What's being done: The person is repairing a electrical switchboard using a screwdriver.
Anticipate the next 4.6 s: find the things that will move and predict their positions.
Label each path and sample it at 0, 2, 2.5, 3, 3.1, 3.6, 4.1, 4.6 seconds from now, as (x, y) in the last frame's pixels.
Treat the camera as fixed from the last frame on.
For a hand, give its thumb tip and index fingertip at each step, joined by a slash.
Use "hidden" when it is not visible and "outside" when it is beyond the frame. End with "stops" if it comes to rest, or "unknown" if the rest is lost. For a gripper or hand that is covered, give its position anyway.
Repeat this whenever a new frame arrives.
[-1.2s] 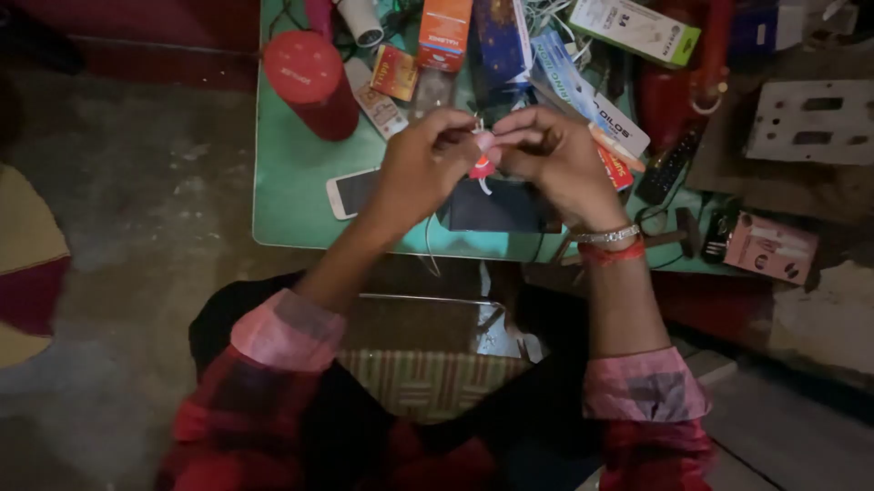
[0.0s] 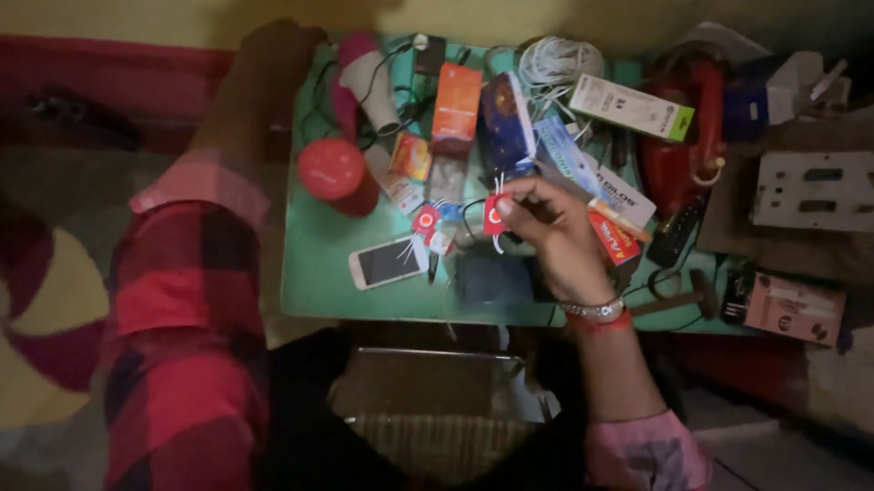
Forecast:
small red square module with white wires: (496, 214) (549, 201) (557, 195) (557, 194) (543, 208) (814, 148) (708, 176) (643, 193)
white LED strip with thin wire: hidden hidden hidden hidden hidden (537, 413) (484, 221) hidden
right hand: (503, 206)/(500, 200) (561, 190)/(555, 187) (569, 181)/(563, 180) (582, 179)/(572, 176) (565, 189)/(554, 187) (835, 171)/(834, 122) outside/(866, 194) (654, 186)/(648, 186)

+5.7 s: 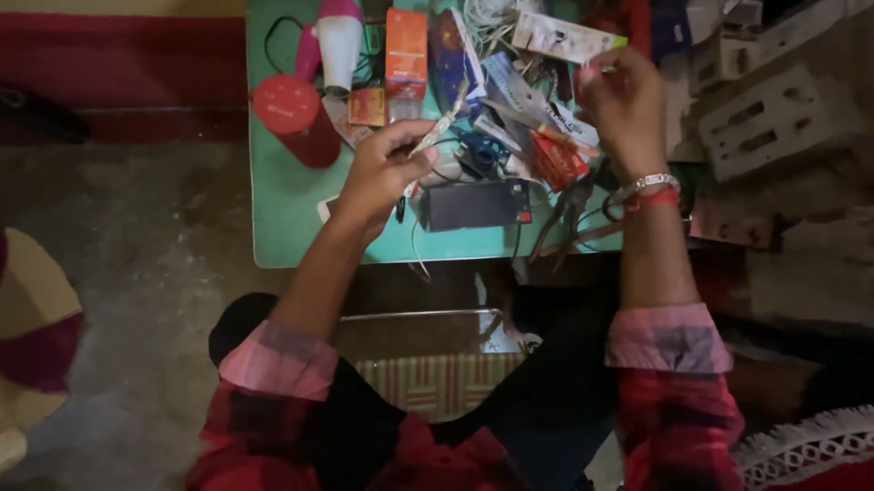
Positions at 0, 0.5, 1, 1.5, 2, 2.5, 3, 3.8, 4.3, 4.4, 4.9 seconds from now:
small red square module with white wires: (589, 76) (504, 140) (492, 145) (484, 155) (487, 156) (492, 167) (477, 197) (503, 189) (503, 184) (504, 183) (491, 184)
white LED strip with thin wire: (436, 132) (446, 125) (452, 137) (441, 134) (446, 138) (463, 166) (454, 202) (481, 195) (482, 191) (481, 191) (466, 185)
left hand: (437, 153)/(439, 128) (427, 145)/(440, 127) (432, 157)/(446, 138) (430, 157)/(438, 141) (434, 162)/(441, 145) (446, 183)/(446, 164) (387, 101)/(401, 83) (376, 99)/(375, 90) (429, 137)/(423, 111) (447, 154)/(444, 130) (457, 161)/(447, 138)
right hand: (589, 65)/(594, 64) (511, 125)/(504, 122) (497, 137)/(486, 130) (488, 155)/(487, 142) (488, 159)/(481, 142) (468, 171)/(466, 164) (456, 205)/(458, 203) (481, 198)/(482, 194) (483, 191)/(485, 191) (482, 190)/(483, 192) (490, 180)/(481, 178)

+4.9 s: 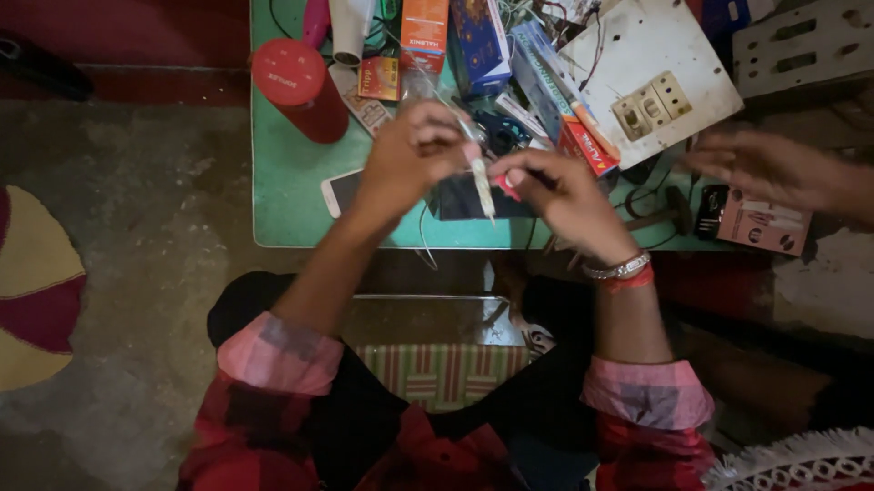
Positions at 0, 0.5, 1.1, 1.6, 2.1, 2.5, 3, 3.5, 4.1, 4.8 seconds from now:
small red square module with white wires: (508, 184) (483, 197) stops
white LED strip with thin wire: (481, 180) (444, 158) (451, 162) (471, 184) (469, 170) (473, 153) (479, 157) (467, 135) (470, 138) (455, 91)
left hand: (472, 154)/(463, 127) (422, 119)/(410, 93) (434, 129)/(419, 102) (470, 164)/(470, 128) (462, 149)/(454, 111) (470, 162)/(463, 126) (472, 158)/(460, 134) (429, 117)/(416, 99) (430, 116)/(418, 97) (397, 97)/(392, 76)
right hand: (508, 178)/(497, 174) (487, 196)/(487, 181) (507, 169)/(505, 162) (488, 157)/(485, 151) (474, 189)/(471, 175) (488, 172)/(485, 157) (493, 169)/(487, 157) (512, 177)/(511, 154) (520, 168)/(512, 164) (575, 117)/(562, 117)

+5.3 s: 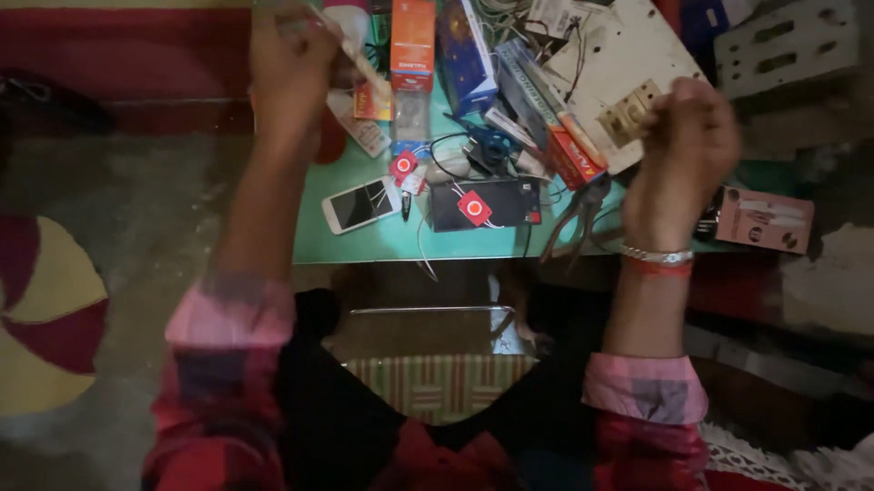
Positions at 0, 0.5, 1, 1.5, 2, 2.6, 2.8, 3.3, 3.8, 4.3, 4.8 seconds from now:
small red square module with white wires: (474, 207) (474, 207) (474, 207) (482, 208) (423, 155) (401, 157) hidden hidden hidden hidden hidden
white switchboard with beige switches and socket: (628, 82) (628, 82) (628, 82) (635, 84) (632, 81) (625, 76) (625, 76) (728, 46) (514, 89) (453, 88) (367, 99)
left hand: (331, 29)/(311, 5) outside (458, 170)/(451, 169) (478, 233)/(488, 193) (439, 180)/(420, 146) (409, 161)/(394, 135) (414, 151)/(398, 123) (418, 145)/(415, 138) (464, 151)/(445, 111) (410, 150)/(384, 98) (306, 132)/(297, 88)
right hand: (682, 91)/(677, 89) (760, 99)/(749, 91) (747, 107)/(744, 99) (668, 101)/(672, 96) (662, 97)/(708, 85) (656, 97)/(646, 98) (645, 97)/(645, 89) (755, 76)/(738, 57) (570, 128)/(560, 99) (591, 109)/(545, 92) (704, 114)/(687, 118)

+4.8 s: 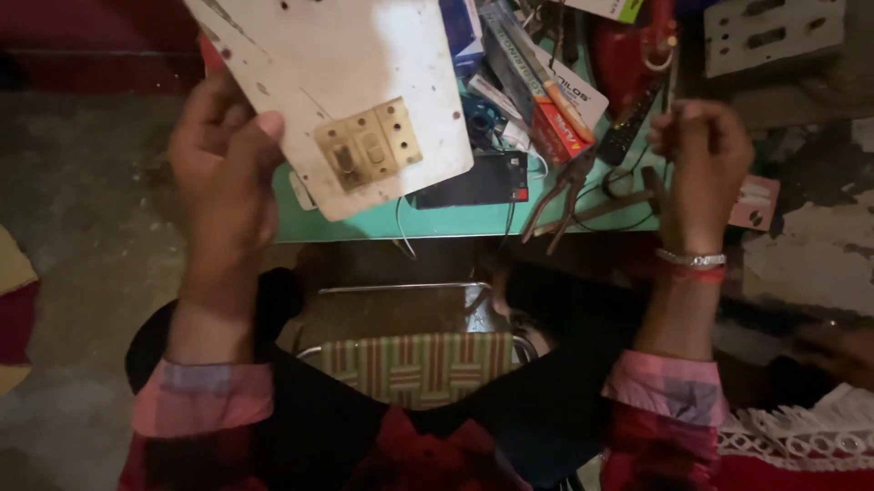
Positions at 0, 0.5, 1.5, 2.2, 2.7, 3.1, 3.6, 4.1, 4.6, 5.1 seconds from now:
white switchboard with beige switches and socket: (341, 82) (291, 74) (460, 150) (456, 159) (455, 161) (450, 162) stops
yellow-handled screwdriver: hidden hidden hidden hidden hidden hidden (710, 109) (585, 153) (574, 155) (558, 169)
left hand: (272, 120)/(259, 67) (200, 105)/(194, 54) (408, 153)/(404, 130) (405, 165)/(402, 145) (400, 172)/(398, 149) (405, 175)/(393, 152) (409, 173)/(389, 151) (410, 171)/(390, 146) (411, 169)/(389, 146) (424, 159)/(393, 126)
right hand: (693, 105)/(675, 108) (496, 199)/(517, 156) (565, 207)/(550, 196) (612, 152)/(614, 149) (599, 94)/(596, 94) (608, 108)/(627, 117) (675, 108)/(688, 121) (600, 146)/(602, 134) (581, 147)/(587, 136) (544, 170)/(577, 161)

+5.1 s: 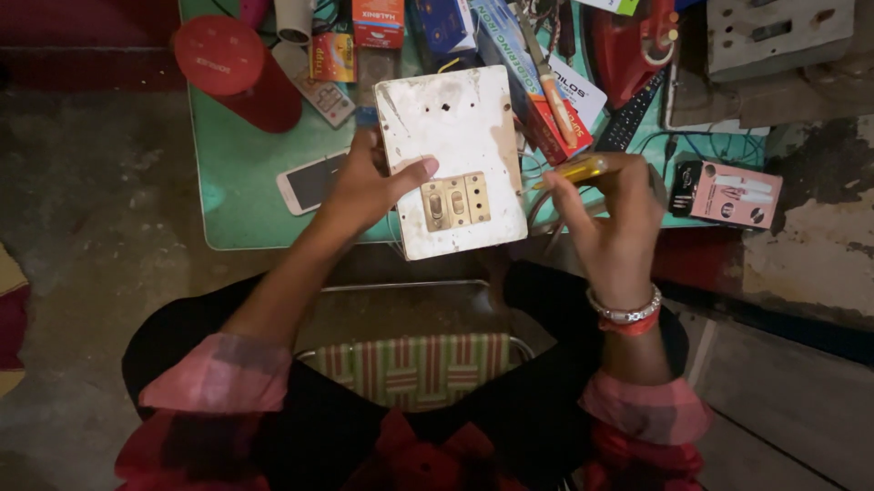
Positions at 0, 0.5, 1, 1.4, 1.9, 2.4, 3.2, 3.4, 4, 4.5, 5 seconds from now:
yellow-handled screwdriver: (569, 175) (561, 178) (567, 178) (555, 186) (557, 182) (563, 180) (550, 182) (558, 182) (545, 187) (559, 192) (573, 176)
right hand: (554, 176)/(589, 167) (546, 188)/(568, 163) (555, 192)/(581, 144) (533, 199)/(578, 160) (560, 181)/(580, 170) (565, 186)/(598, 166) (546, 185)/(561, 154) (542, 185)/(574, 167) (563, 189)/(550, 173) (531, 195)/(582, 177) (554, 182)/(604, 144)

